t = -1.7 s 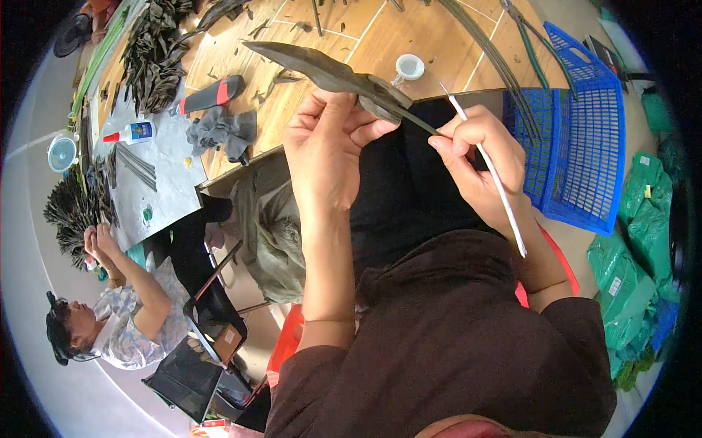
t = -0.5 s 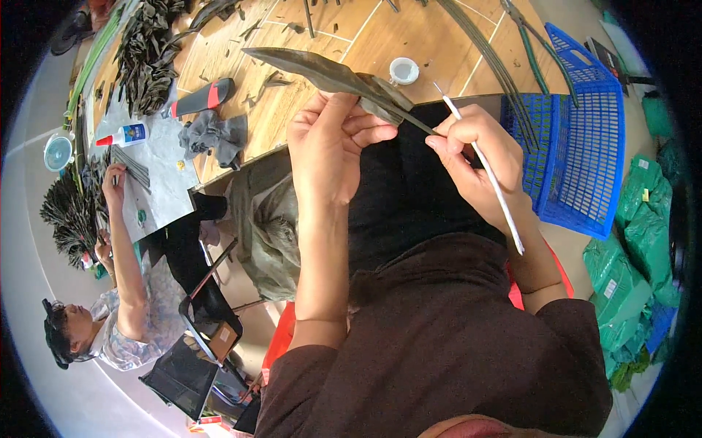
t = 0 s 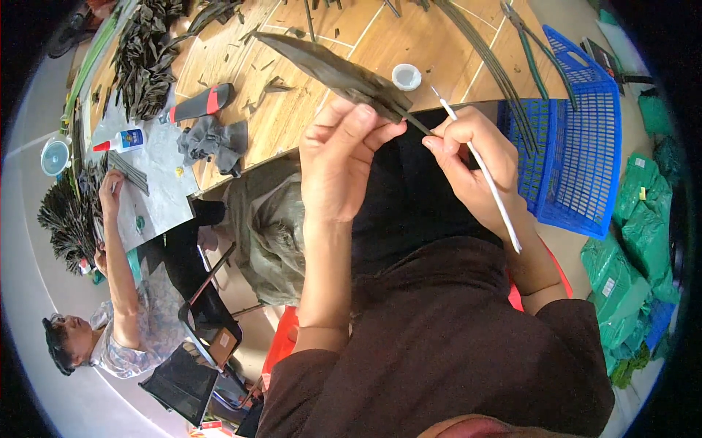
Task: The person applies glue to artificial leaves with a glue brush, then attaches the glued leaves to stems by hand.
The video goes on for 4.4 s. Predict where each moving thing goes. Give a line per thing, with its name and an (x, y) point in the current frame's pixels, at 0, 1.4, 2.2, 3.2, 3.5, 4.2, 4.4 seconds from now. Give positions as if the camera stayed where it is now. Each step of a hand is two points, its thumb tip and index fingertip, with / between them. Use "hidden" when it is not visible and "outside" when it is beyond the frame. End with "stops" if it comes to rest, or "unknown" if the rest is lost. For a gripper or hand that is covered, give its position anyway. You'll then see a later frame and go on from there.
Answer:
white glue brush: (483, 168) (592, 158) (483, 89) (465, 142) (475, 144) (484, 141) (511, 102)
dark green stem with leaves: (386, 102) (346, 108) (360, 112) (381, 146) (389, 146) (388, 142) (380, 135)
left hand: (358, 106)/(362, 109) (323, 93)/(327, 110) (338, 93)/(343, 102) (354, 113)/(358, 123) (360, 114)/(367, 116) (363, 112)/(369, 118) (353, 107)/(358, 117)
right hand: (434, 147)/(452, 148) (567, 106)/(526, 82) (443, 79)/(436, 85) (450, 132)/(428, 139) (460, 133)/(435, 144) (474, 127)/(449, 134) (511, 90)/(476, 95)

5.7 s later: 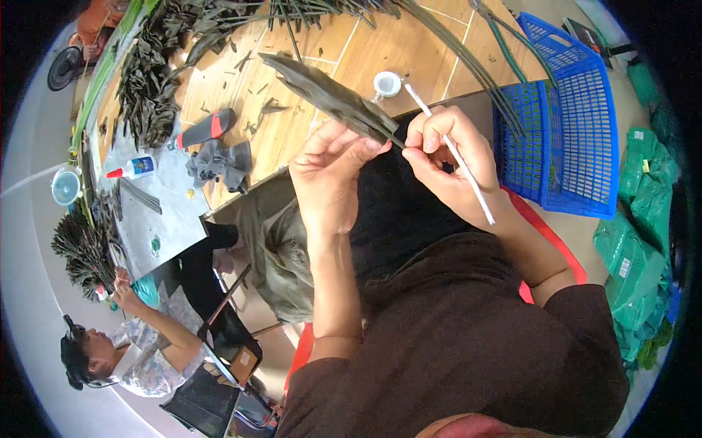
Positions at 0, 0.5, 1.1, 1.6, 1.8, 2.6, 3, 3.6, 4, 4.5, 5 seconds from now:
white glue brush: (454, 151) (433, 161) (429, 152) (454, 91) (437, 91) (446, 126) (462, 139) (413, 175) (355, 187) (278, 219) (238, 242)
dark green stem with leaves: (384, 131) (387, 133) (378, 133) (358, 125) (353, 127) (367, 143) (367, 150) (290, 138) (240, 170) (195, 212) (178, 240)
left hand: (373, 143)/(363, 118) (376, 133)/(363, 109) (361, 124)/(358, 121) (341, 118)/(339, 114) (338, 120)/(335, 115) (352, 136)/(345, 132) (351, 143)/(345, 138) (279, 140)/(275, 138) (223, 167)/(217, 166) (179, 212)/(175, 208) (166, 243)/(162, 234)
right hand: (410, 156)/(430, 144) (409, 157)/(422, 156) (407, 153)/(411, 144) (428, 83)/(411, 88) (407, 83)/(402, 93) (435, 112)/(413, 136) (456, 124)/(431, 146) (370, 193)/(387, 176) (322, 207)/(334, 199) (268, 231)/(264, 233) (237, 253)/(229, 251)

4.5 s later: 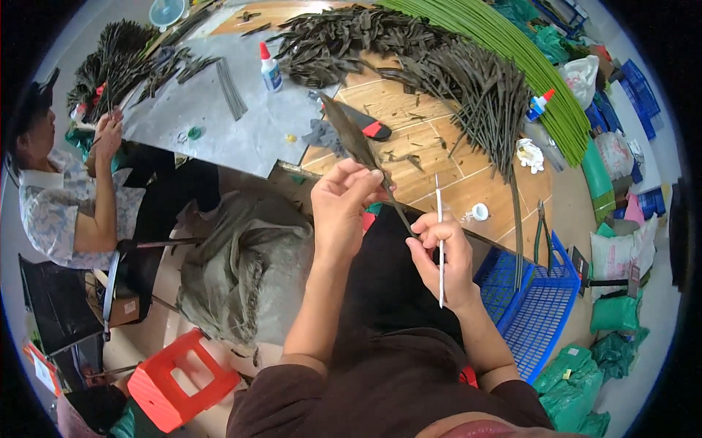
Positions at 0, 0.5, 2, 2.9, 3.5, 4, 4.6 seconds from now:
white glue brush: (441, 241) (408, 232) (634, 145) (607, 159) (562, 187) (498, 206) (457, 219)
dark green stem with leaves: (386, 186) (338, 183) (375, 202) (415, 188) (418, 188) (394, 163) (395, 164)
left hand: (376, 173)/(372, 167) (328, 174)/(326, 165) (364, 189)/(359, 179) (415, 171)/(408, 165) (417, 176)/(408, 178) (393, 159)/(385, 159) (389, 156)/(381, 159)
right hand: (410, 243)/(429, 241) (375, 237)/(392, 231) (617, 124)/(623, 120) (601, 143)/(602, 136) (552, 173)/(549, 166) (487, 193)/(474, 194) (428, 222)/(432, 204)

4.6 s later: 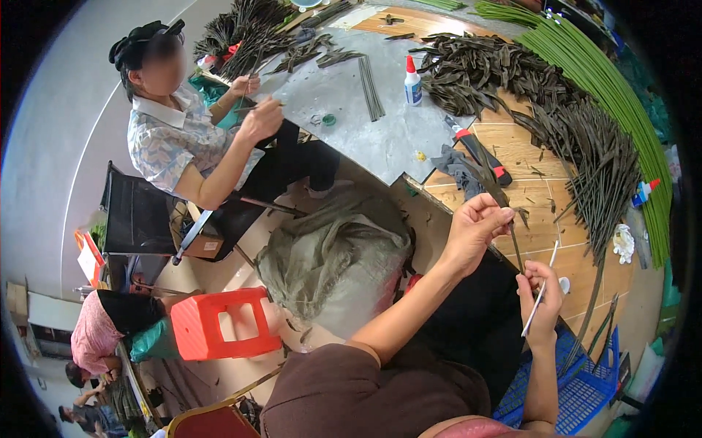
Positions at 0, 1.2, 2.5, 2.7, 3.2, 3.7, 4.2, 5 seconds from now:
white glue brush: (543, 287) (564, 330) (543, 331) (539, 330) (576, 346) (566, 347) (567, 352) (552, 351)
dark green stem with leaves: (509, 219) (564, 263) (531, 276) (525, 274) (528, 279) (543, 300) stops
left hand: (506, 210)/(499, 211) (556, 251)/(563, 254) (530, 276)/(545, 273) (523, 268)/(536, 265) (526, 266)/(529, 271) (541, 290)/(545, 295) (545, 292)/(549, 296) (541, 283)/(547, 285)
right hand: (518, 281)/(528, 267) (554, 318)/(566, 313) (525, 321)/(538, 313) (520, 320)/(533, 311) (586, 345)/(572, 329) (579, 347)/(558, 338) (578, 352)/(560, 344) (532, 342)/(547, 348)

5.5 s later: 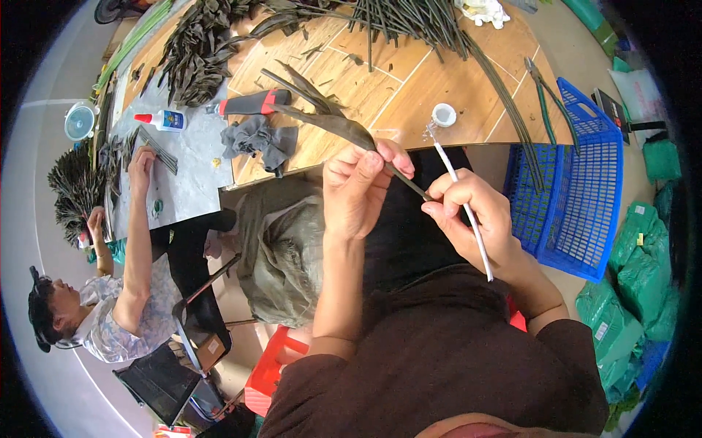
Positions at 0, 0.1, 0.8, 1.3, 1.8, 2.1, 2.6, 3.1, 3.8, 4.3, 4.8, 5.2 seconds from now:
white glue brush: (465, 201) (460, 204) (460, 201) (452, 198) (545, 90) (495, 4) (510, 24) (606, 117) (532, 112) stops
dark green stem with leaves: (389, 166) (383, 167) (387, 161) (378, 162) (476, 13) outside outside hidden hidden hidden hidden hidden
thin dark green stem: hidden hidden hidden hidden hidden hidden hidden (519, 114) (507, 93) stops
small bunch of dark leaves: hidden hidden hidden hidden (286, 19) (286, 19) (286, 19) (286, 19) (286, 19) (289, 15) (314, 43) (342, 68)
left hand: (372, 157)/(386, 156) (368, 162)/(385, 162) (373, 162)/(391, 150) (368, 154)/(368, 156) (362, 86)/(353, 69) (352, 87)/(352, 78) (339, 90)/(347, 82) (335, 93)/(338, 86) (338, 77)/(345, 80) (283, 25)/(279, 10) (300, 45)/(304, 38) (317, 85)/(315, 73)
right hand: (427, 208)/(451, 208) (424, 210)/(447, 210) (425, 203)/(445, 204) (420, 200)/(438, 199) (499, 70)/(521, 76) outside (489, 18)/(498, 16) (592, 95)/(593, 96) (524, 108)/(527, 104) (526, 110)/(527, 105) stops

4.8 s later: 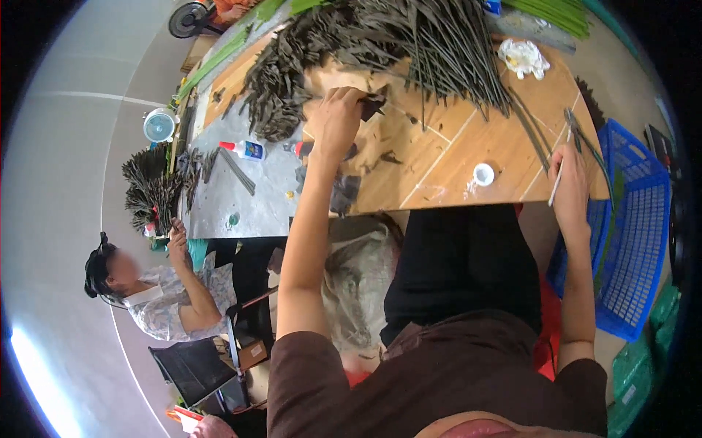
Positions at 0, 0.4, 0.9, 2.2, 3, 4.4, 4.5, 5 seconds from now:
white glue brush: (560, 169) (561, 166) (554, 163) (484, 230) (486, 248) (522, 176) (522, 179) (498, 213)
thin dark green stem: (540, 145) (538, 149) (530, 135) (456, 213) (463, 233) (455, 221) (453, 220) (456, 226)
small bunch of dark leaves: (369, 104) (391, 131) (382, 125) (384, 155) stops
dark olive artificial leaf: hidden hidden hidden (417, 180) (431, 194) (424, 181) (424, 180) (436, 187)
left hand: (357, 105)/(361, 98) (370, 146)/(369, 134) (375, 134)/(375, 129) (409, 182)/(416, 173) (424, 196)/(423, 184) (428, 185)/(418, 171) (428, 185)/(418, 170) (438, 188)/(427, 172)
right hand: (557, 165)/(558, 163) (557, 165)/(559, 164) (549, 154)/(550, 157) (474, 230)/(473, 226) (475, 249)/(475, 245) (505, 171)/(496, 171) (504, 174)/(496, 173) (494, 207)/(480, 215)

